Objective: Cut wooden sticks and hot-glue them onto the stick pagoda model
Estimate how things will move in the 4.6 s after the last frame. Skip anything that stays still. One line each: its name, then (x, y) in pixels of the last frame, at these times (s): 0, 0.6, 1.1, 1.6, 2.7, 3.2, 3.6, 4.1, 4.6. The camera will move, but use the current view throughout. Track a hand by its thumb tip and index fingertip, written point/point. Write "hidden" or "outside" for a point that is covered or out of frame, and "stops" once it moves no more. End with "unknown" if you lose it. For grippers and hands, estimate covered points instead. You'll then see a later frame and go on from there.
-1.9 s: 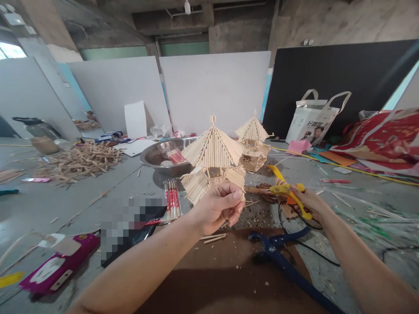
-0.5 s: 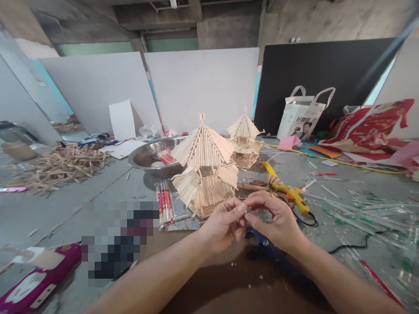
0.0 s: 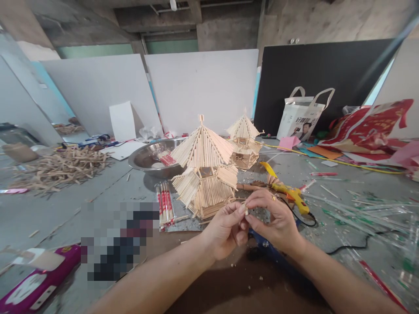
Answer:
tiny wooden stick piece: (246, 211) (247, 211) (246, 189) (210, 129) (200, 122) stops
left hand: (245, 207)/(241, 216) (245, 207)/(241, 220) (253, 215)/(251, 228) (248, 228)/(247, 235) (251, 242)/(247, 240) stops
right hand: (250, 216)/(246, 210) (250, 216)/(248, 212) (249, 195)/(246, 189) (211, 131)/(210, 130) (204, 123)/(203, 121) (203, 124)/(202, 121) (201, 127)/(197, 117) (200, 125)/(196, 125) (199, 125)/(197, 127)

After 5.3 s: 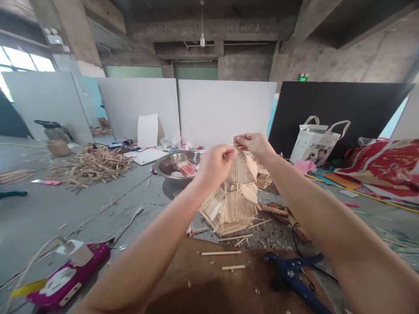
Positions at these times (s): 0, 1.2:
left hand: (236, 156)/(237, 160) (233, 138)/(234, 145)

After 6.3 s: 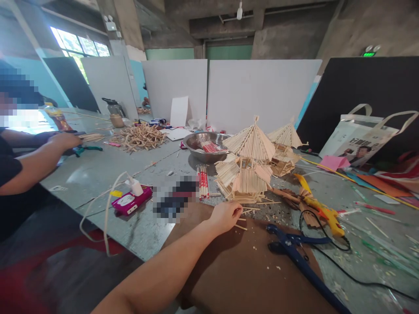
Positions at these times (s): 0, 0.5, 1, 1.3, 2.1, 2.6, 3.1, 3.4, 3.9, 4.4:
blue-handled cutter: (292, 248) (292, 248) (292, 248) (292, 248) (292, 248) (292, 248) (292, 248) (306, 300) outside hidden
short wooden stick: hidden hidden hidden hidden hidden (253, 219) (251, 208) (254, 209) (255, 205) (265, 215)
left hand: (240, 211)/(242, 214) (238, 209)/(239, 212) (236, 209)/(237, 213) (236, 208)/(234, 211) (241, 211)/(241, 214) (248, 219)/(246, 224) (246, 212)/(245, 216) (249, 214)/(248, 217) (252, 212)/(256, 210) (264, 219)/(260, 228)

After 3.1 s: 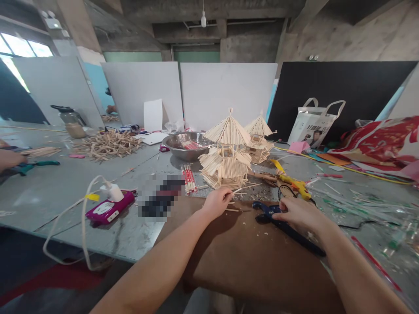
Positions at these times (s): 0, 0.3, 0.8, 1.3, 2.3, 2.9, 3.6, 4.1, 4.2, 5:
blue-handled cutter: (275, 215) (274, 216) (275, 197) (270, 208) (263, 205) (260, 208) stops
short wooden stick: (236, 191) (239, 191) (238, 185) (248, 192) (249, 195) (252, 198) (252, 199) (252, 196) (252, 196) (253, 200)
left hand: (232, 195)/(232, 200) (235, 195)/(235, 200) (237, 190)/(240, 190) (247, 194)/(245, 204) (248, 197)/(245, 204) (251, 202)/(248, 211) (253, 204)/(248, 210) (250, 202)/(248, 210) (251, 202)/(248, 212) (249, 209)/(250, 212)
right hand: (274, 217)/(283, 214) (278, 222)/(281, 220) (270, 206)/(272, 205) (256, 218)/(253, 213) (267, 214)/(260, 196) (264, 216)/(258, 201) (264, 216)/(261, 207) (266, 215)/(259, 203) (266, 216)/(258, 201) (268, 218)/(256, 198)

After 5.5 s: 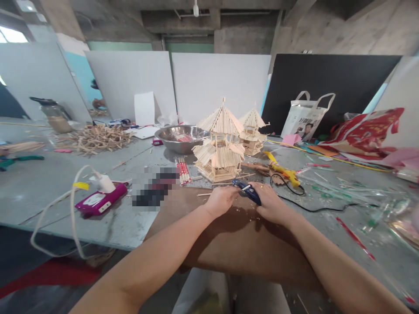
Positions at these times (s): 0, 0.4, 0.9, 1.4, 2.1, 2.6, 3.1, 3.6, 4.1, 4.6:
left hand: (236, 194)/(243, 193) (235, 194)/(242, 191) (234, 193)/(242, 188) (234, 192)/(241, 188) (239, 194)/(241, 200) (241, 193)/(237, 201) (242, 194)/(239, 201) (244, 193)/(240, 200) stops
right hand: (261, 206)/(247, 186) (261, 204)/(248, 185) (261, 204)/(249, 183) (260, 203)/(249, 183) (260, 201)/(251, 179) (259, 203)/(249, 188) (259, 203)/(250, 189) (259, 204)/(252, 193) (257, 203)/(255, 196) (257, 202)/(250, 190)

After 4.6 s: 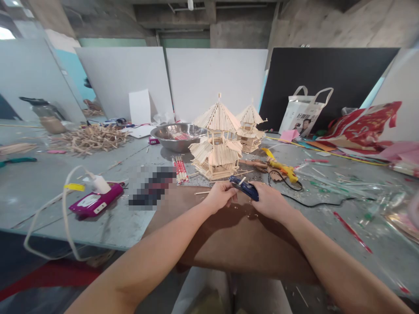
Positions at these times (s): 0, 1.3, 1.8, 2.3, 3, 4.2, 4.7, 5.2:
blue-handled cutter: (249, 189) (263, 197) (262, 202) (264, 200) (258, 195) (253, 193) stops
short wooden stick: (241, 182) hidden hidden hidden hidden (218, 139) (215, 88) (215, 92)
left hand: (240, 188)/(237, 197) (252, 209)/(264, 185) (258, 214)/(263, 187) (262, 214)/(266, 193) (243, 192)/(248, 188) (215, 144)/(217, 145) (219, 87)/(217, 90) (217, 91)/(215, 93)

